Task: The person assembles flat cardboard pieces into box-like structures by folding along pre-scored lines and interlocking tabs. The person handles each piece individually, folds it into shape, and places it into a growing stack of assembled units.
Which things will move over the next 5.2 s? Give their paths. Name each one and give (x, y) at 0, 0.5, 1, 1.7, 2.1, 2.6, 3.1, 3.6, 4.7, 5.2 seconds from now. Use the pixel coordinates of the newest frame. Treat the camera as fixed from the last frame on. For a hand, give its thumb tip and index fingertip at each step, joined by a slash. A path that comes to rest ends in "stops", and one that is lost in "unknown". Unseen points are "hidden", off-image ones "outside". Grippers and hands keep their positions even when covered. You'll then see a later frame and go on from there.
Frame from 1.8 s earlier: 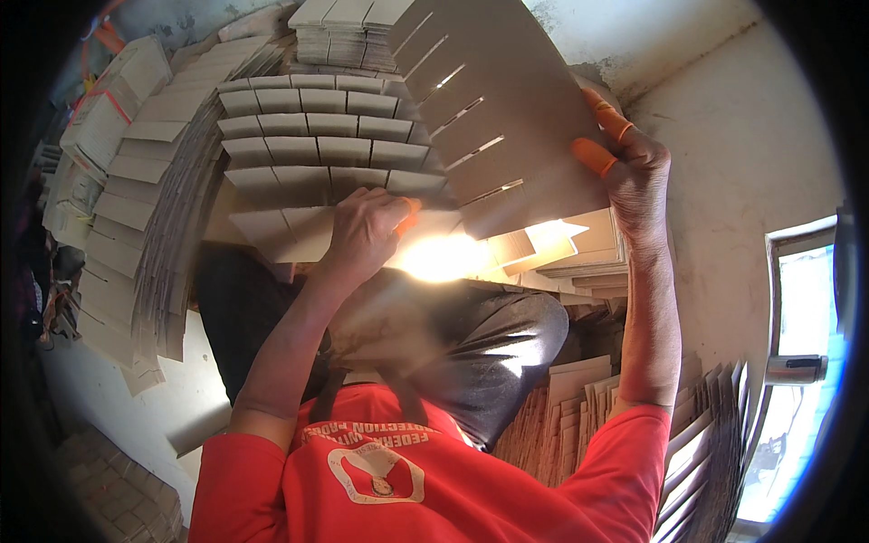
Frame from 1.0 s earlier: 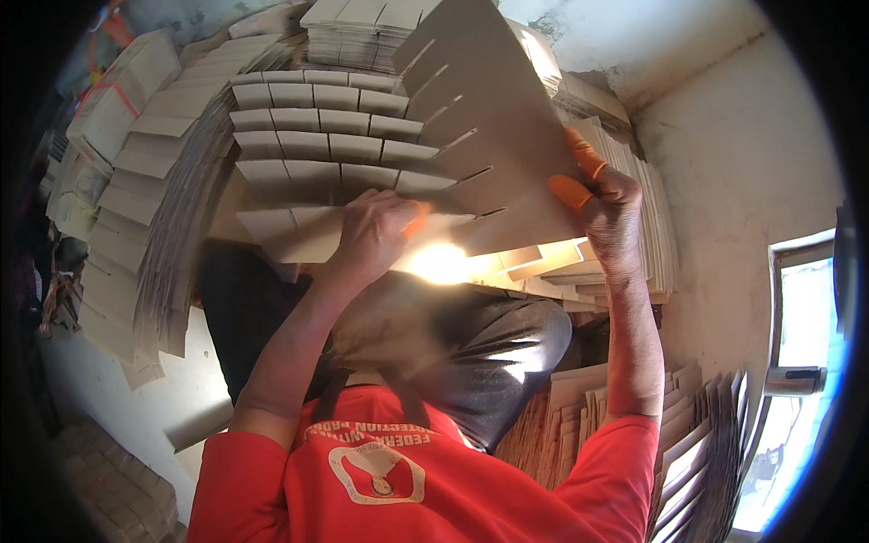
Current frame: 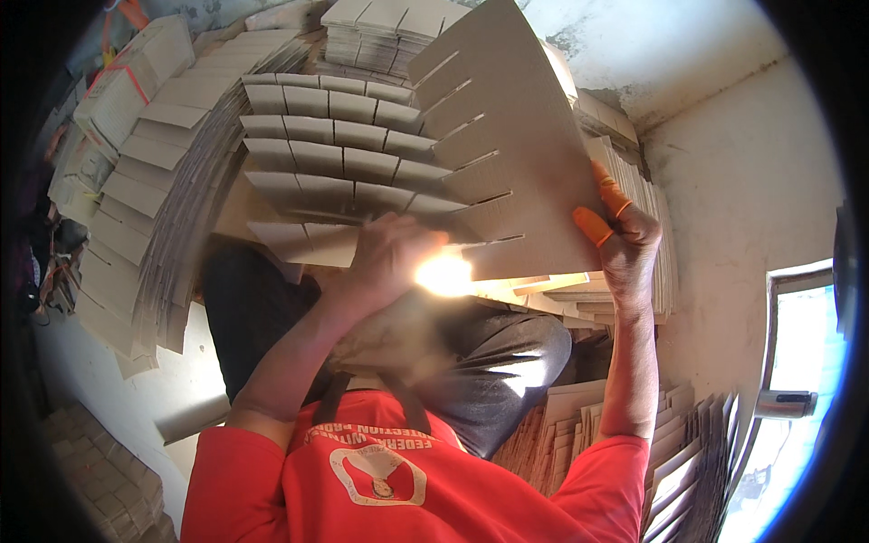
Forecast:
cardboard divider grid: (360, 163) (380, 170) (380, 175) (377, 172) (383, 169) (381, 175) (389, 166) (395, 162) (423, 163) (455, 167)
slotted cardboard sheet: (505, 152) (501, 152) (503, 158) (496, 156) (499, 163) (479, 154) (468, 133) (478, 143) (467, 163) (467, 163)
left hand: (427, 249)/(439, 238) (381, 105)/(388, 102) (377, 111)/(385, 106) (378, 117)/(382, 114) (389, 82)/(394, 67) (379, 104)/(380, 96) (381, 95)/(391, 76) (436, 242)/(441, 223) (442, 234)/(445, 223) (432, 220)/(440, 210)
right hand: (580, 214)/(592, 166) (576, 220)/(588, 168) (583, 225)/(593, 171) (570, 229)/(580, 175) (566, 240)/(578, 194) (546, 243)/(551, 200) (530, 200)/(522, 149) (524, 221)/(522, 146) (529, 210)/(530, 194) (425, 332)/(421, 328)

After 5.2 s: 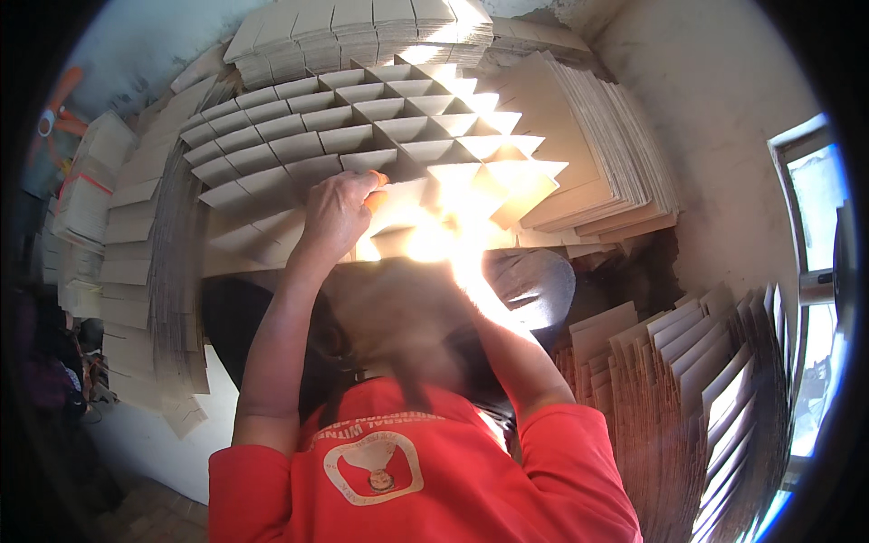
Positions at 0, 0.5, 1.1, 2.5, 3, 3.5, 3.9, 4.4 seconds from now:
cardboard divider grid: (377, 136) (381, 139) (382, 135) (293, 158) (265, 169) (262, 170) (262, 170) (285, 163)
slotted cardboard sheet: hidden hidden hidden (414, 66) (344, 87) (341, 94) (333, 93) (325, 119)
left hand: (375, 194)/(379, 181) (367, 186)/(372, 173) (416, 219)/(423, 161) (328, 214)/(323, 195) (331, 211)/(328, 199) (321, 207)/(325, 198) (330, 209)/(329, 196) (329, 204)/(329, 196)
right hand: (432, 304)/(428, 301) (430, 318)/(427, 315) (438, 318)/(427, 315) (535, 90)/(543, 25) (448, 97)/(442, 28) (430, 107)/(417, 44) (433, 115)/(423, 50) (413, 141)/(385, 99)

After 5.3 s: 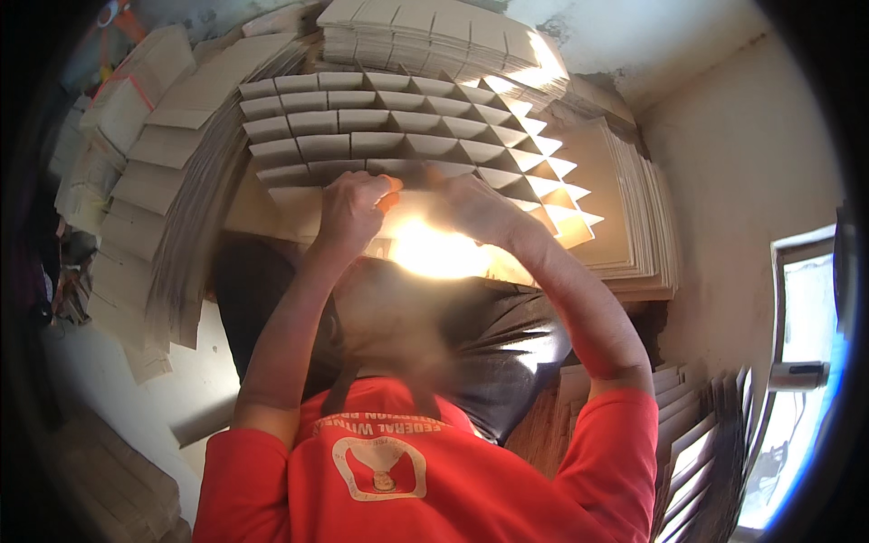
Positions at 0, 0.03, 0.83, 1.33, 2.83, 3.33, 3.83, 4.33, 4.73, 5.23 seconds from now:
cardboard divider grid: (407, 143) (410, 143) (442, 154) (440, 157) (428, 158) (428, 158) (334, 146) (332, 142) (331, 140) (331, 133)
slotted cardboard sheet: (597, 190) (597, 190) (597, 190) (597, 190) (597, 190) (620, 175) (460, 108) (416, 100) (404, 104) (383, 109)
left hand: (395, 199)/(397, 187) (391, 199)/(394, 187) (404, 194)/(418, 176) (413, 194)/(423, 177) (385, 218)/(403, 169) (316, 200)/(313, 164) (346, 208)/(343, 190) (337, 205)/(347, 194) (351, 202)/(348, 192) (356, 203)/(355, 192)
right hand: (455, 216)/(442, 192) (451, 219)/(438, 192) (412, 258)/(415, 246) (414, 255)/(403, 252) (617, 227)/(629, 220) (648, 222)/(659, 220) (573, 141)/(574, 91) (500, 114)/(495, 52) (476, 104)/(470, 46) (448, 145)/(447, 86)

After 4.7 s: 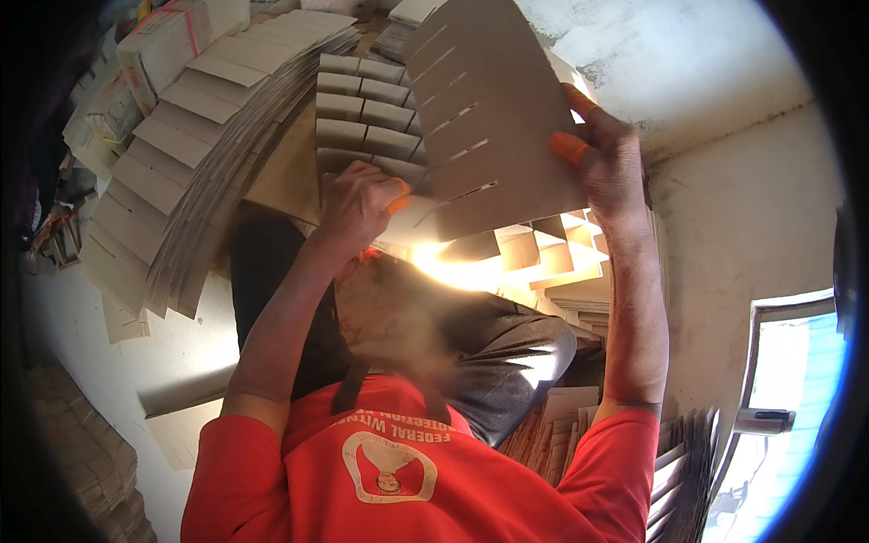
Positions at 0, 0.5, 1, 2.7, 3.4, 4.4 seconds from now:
cardboard divider grid: (377, 133) (378, 126) (393, 134) (473, 152) (463, 163) (448, 169)
slotted cardboard sheet: (489, 122) (461, 117) (436, 117) (430, 106) (428, 129) (415, 128)
left hand: (401, 199)/(401, 189) (405, 202)/(408, 191) (407, 199)/(406, 189) (387, 196)/(404, 191) (369, 71)/(374, 55) (366, 67)/(380, 49)
right hand: (555, 141)/(557, 88) (517, 169)/(528, 117) (477, 156)/(465, 119) (446, 183)/(441, 166) (454, 241)/(444, 216) (450, 221)/(437, 170)

